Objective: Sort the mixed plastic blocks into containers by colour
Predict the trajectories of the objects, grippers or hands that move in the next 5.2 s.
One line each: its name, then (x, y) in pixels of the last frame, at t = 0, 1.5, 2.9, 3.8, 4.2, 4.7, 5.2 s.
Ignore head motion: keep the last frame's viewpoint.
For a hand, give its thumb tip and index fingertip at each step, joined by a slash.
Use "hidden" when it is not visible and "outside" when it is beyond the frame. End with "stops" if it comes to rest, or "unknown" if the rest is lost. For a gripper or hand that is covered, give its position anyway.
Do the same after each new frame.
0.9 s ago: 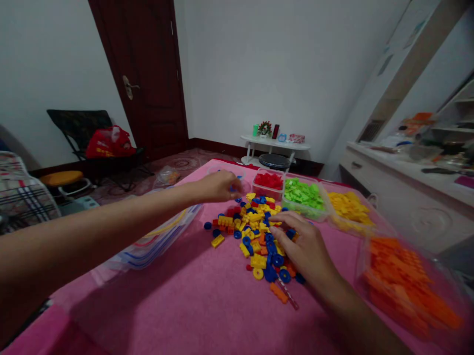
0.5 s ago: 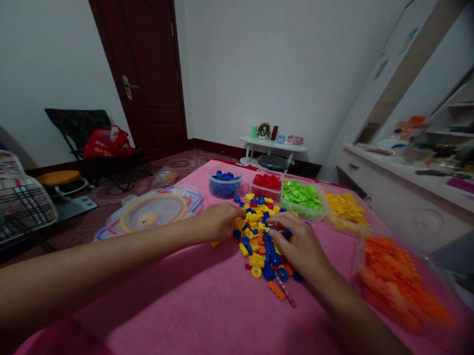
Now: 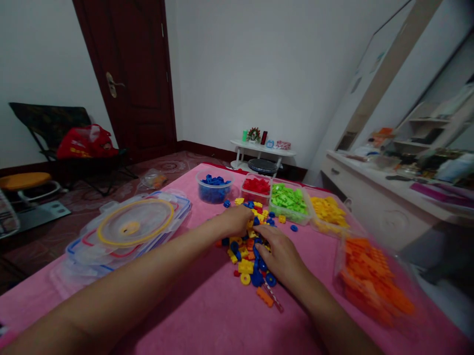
pile of mixed plastic blocks: (249, 251) (249, 247) (258, 235) (256, 220) stops
handful of blue blocks: hidden hidden hidden hidden hidden (246, 211) (249, 221)
left hand: (244, 231)/(249, 226) (276, 222)/(279, 218) (259, 221)/(260, 216) (228, 208)/(233, 209) (228, 205)/(232, 204) (253, 200)/(258, 207) (267, 206)/(268, 217)
right hand: (261, 245)/(252, 230) (284, 217)/(272, 218) (301, 195)/(303, 193) unknown

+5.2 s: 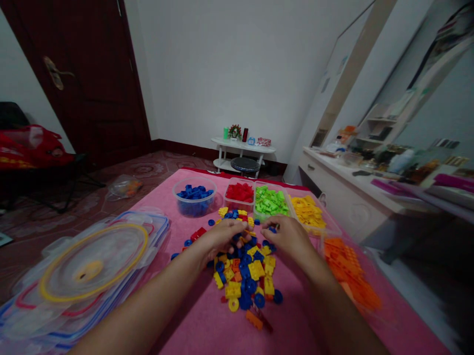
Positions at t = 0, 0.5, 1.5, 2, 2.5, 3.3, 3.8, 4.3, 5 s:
handful of blue blocks: (234, 240) (234, 235) (235, 225) (241, 235) (200, 176) hidden hidden hidden hidden
left hand: (251, 223)/(253, 231) (255, 231)/(255, 235) (249, 227)/(253, 225) (249, 219)/(252, 224) (213, 178)/(212, 174) (248, 218)/(243, 212) (245, 228)/(244, 228) (223, 223)/(228, 222) (227, 227)/(228, 224)
right hand: (266, 231)/(263, 231) (277, 243)/(273, 240) (261, 238)/(257, 227) (253, 224)/(248, 217) (264, 216)/(259, 216) (267, 236)/(260, 219) (264, 241)/(254, 230) (256, 237)/(246, 231) (257, 236)/(257, 231)

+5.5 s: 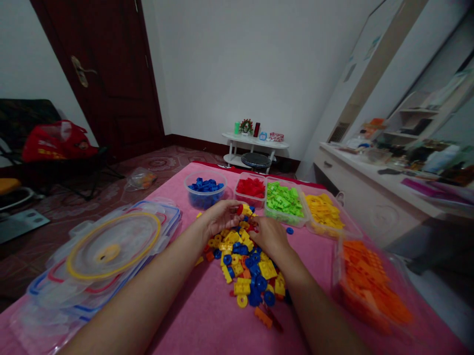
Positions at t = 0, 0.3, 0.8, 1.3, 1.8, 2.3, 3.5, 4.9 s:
handful of red blocks: (238, 210) (241, 212) (244, 215) (247, 219) hidden hidden hidden hidden
left hand: (243, 204)/(245, 206) (250, 228)/(251, 223) (250, 207)/(256, 211) (251, 208)/(263, 217) (263, 171)/(262, 169) (216, 235)/(220, 219) (223, 236)/(226, 232) (229, 228)/(233, 226)
right hand: (254, 231)/(250, 223) (255, 230)/(253, 223) (262, 217)/(265, 213) (274, 202)/(273, 201) (283, 200)/(280, 202) (239, 244)/(231, 224) (249, 233)/(239, 218) (263, 242)/(251, 235)

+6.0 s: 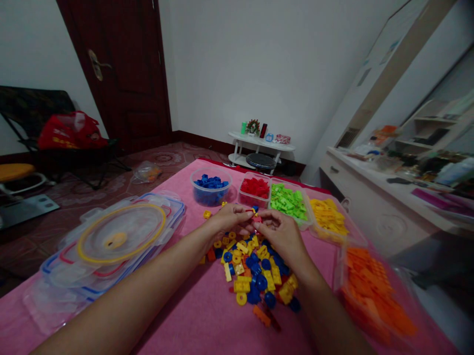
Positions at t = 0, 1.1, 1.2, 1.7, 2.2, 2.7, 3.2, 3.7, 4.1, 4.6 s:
handful of blue blocks: hidden hidden hidden hidden hidden hidden (251, 220) (253, 231) hidden hidden
left hand: (260, 216)/(256, 220) (273, 169)/(271, 165) (272, 178)/(271, 175) (232, 219)/(237, 216) (238, 219)/(245, 218) (243, 224)/(251, 221) (256, 207)/(263, 217) (266, 212)/(269, 223) (234, 172)/(237, 173) (244, 194)/(243, 196)
right hand: (256, 223)/(257, 217) (290, 206)/(285, 205) (285, 210)/(281, 209) (279, 255)/(277, 246) (272, 233)/(266, 237) (282, 239)/(272, 237) (273, 234)/(267, 229) (272, 213)/(268, 209) (280, 210)/(276, 207) (277, 224)/(276, 216)

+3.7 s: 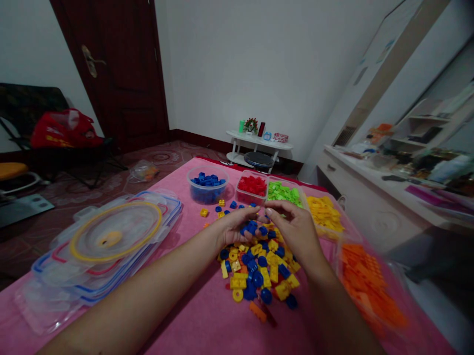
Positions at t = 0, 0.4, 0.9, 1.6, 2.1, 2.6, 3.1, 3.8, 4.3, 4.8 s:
left hand: (262, 210)/(266, 220) (231, 170)/(234, 171) (241, 192)/(240, 193) (255, 215)/(259, 221) (233, 213)/(239, 207) (240, 217)/(251, 212) (241, 224)/(245, 219) (241, 199)/(246, 204) (249, 198)/(256, 203) (250, 192)/(253, 196)
right hand: (268, 210)/(264, 206) (276, 207)/(273, 204) (275, 221)/(273, 214) (263, 231)/(258, 217) (264, 228)/(259, 223) (269, 228)/(257, 215) (261, 232)/(246, 224) (261, 229)/(260, 227) (257, 213)/(249, 201) (268, 206)/(260, 199)

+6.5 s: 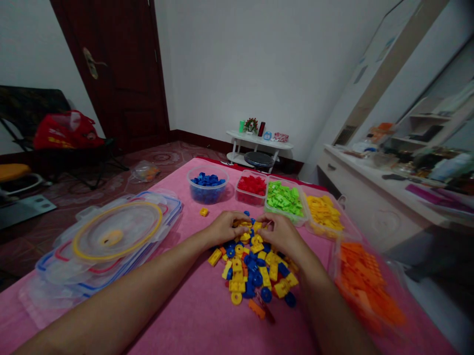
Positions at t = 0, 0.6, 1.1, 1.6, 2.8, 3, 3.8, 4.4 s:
handful of yellow blocks: hidden (325, 191) (307, 206) hidden hidden hidden hidden hidden
handful of blue blocks: hidden hidden hidden hidden (242, 226) (227, 217) (226, 226) hidden
left hand: (249, 229)/(255, 223) (252, 241)/(256, 234) (253, 239)/(254, 234) (251, 236)/(250, 237) (247, 201)/(258, 212) (240, 201)/(244, 209) (225, 229)/(226, 222) (249, 216)/(231, 226)

